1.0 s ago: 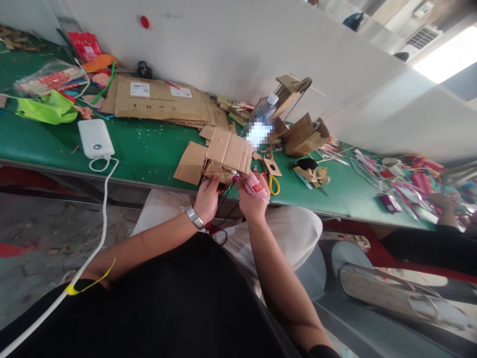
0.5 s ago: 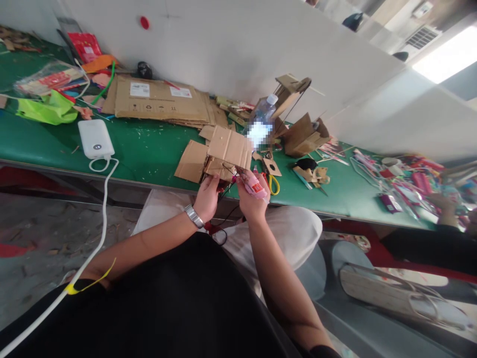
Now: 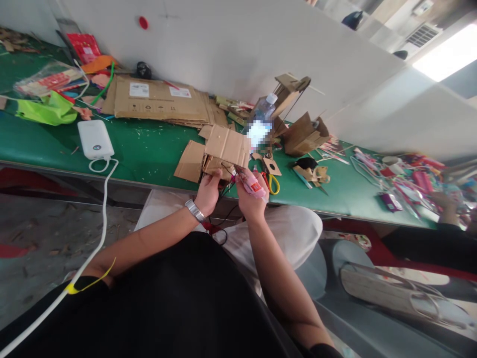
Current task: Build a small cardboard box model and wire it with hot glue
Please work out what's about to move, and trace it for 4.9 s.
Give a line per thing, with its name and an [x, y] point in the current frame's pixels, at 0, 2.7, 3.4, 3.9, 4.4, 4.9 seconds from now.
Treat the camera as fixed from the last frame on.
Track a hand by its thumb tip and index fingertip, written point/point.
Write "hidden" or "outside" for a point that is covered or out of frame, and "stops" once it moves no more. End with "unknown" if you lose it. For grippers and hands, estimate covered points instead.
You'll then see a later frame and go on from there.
left hand: [223, 166]/[225, 173] [224, 173]/[222, 180] stops

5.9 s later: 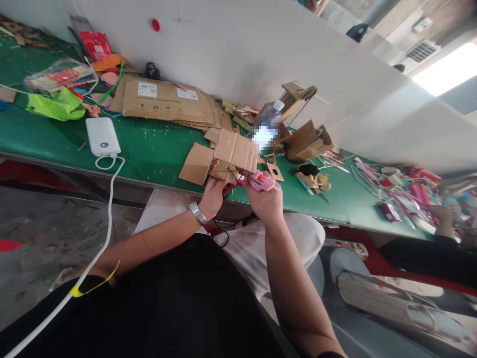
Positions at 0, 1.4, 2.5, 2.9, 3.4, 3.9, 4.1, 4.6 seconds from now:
pink hot glue gun: [262, 182] [254, 196] [295, 189] [299, 191] stops
left hand: [228, 178]/[228, 180] [228, 179]/[228, 184] [226, 178]/[219, 186] [227, 176]/[217, 186] [226, 177]/[218, 185] [228, 177]/[223, 184] stops
right hand: [244, 178]/[253, 186] [254, 191]/[252, 191] [298, 185]/[301, 186] [250, 177]/[244, 177] [318, 180]/[313, 177] [237, 185]/[237, 174] [235, 182]/[236, 177] [238, 185]/[235, 186]

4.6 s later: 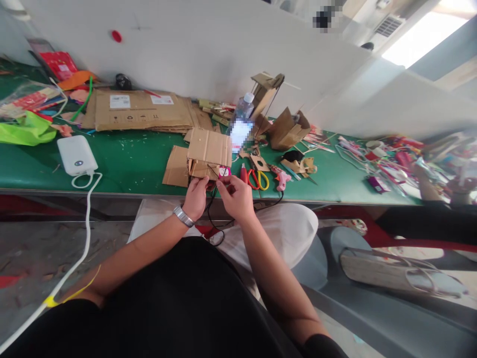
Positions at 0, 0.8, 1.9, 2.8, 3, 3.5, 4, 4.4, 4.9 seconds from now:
right hand: [218, 182]/[217, 183] [212, 178]/[212, 170] [216, 176]/[212, 171] [220, 176]/[214, 172] [220, 175]/[217, 174] [222, 176]/[216, 171] [220, 177]/[212, 170] stops

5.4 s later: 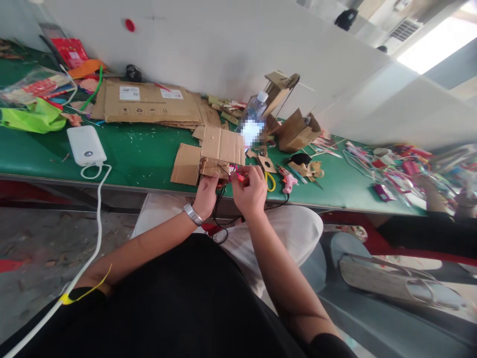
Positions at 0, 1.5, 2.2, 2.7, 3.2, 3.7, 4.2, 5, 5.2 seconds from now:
right hand: [234, 171]/[235, 170] [223, 167]/[219, 170] [222, 171]/[218, 167] [223, 171]/[220, 166] [222, 172]/[218, 168] [226, 172]/[222, 168] [221, 173]/[218, 168] [225, 169]/[221, 170] [225, 169]/[219, 170]

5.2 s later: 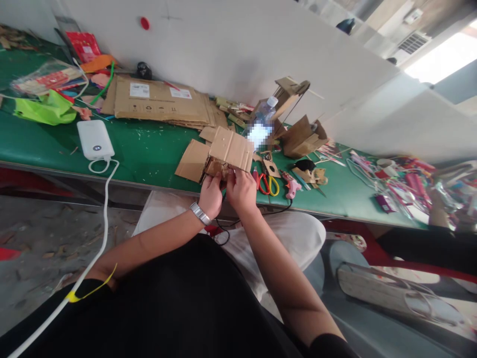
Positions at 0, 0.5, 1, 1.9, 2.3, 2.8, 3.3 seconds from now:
small cardboard box model: [229, 155] [229, 156] [227, 155] [224, 158] [220, 157] [199, 147] [169, 123]
thin black cable: [218, 222] [218, 222] [218, 222] [218, 222] [218, 222] [235, 202] [222, 204]
left hand: [222, 170]/[223, 174] [222, 170]/[224, 174] [222, 168]/[222, 174] [204, 189]/[206, 187] [207, 179]/[196, 165] [195, 171]/[185, 176] [171, 154]/[161, 155]
right hand: [231, 172]/[226, 172] [229, 173]/[224, 169] [236, 174]/[232, 173] [281, 151]/[288, 154] [278, 154]/[272, 154] [227, 178]/[231, 183] [210, 194]/[213, 196]

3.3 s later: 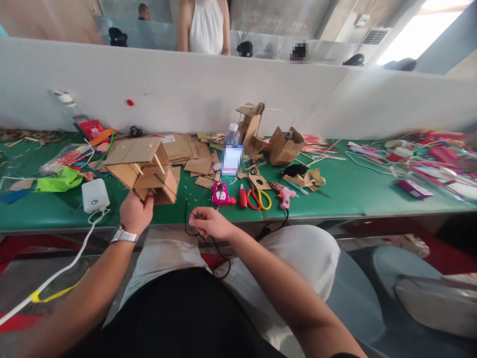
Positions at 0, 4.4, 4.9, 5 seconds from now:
small cardboard box model: [143, 169] [169, 185] stops
left hand: [151, 193]/[145, 195] [177, 209]/[162, 203] stops

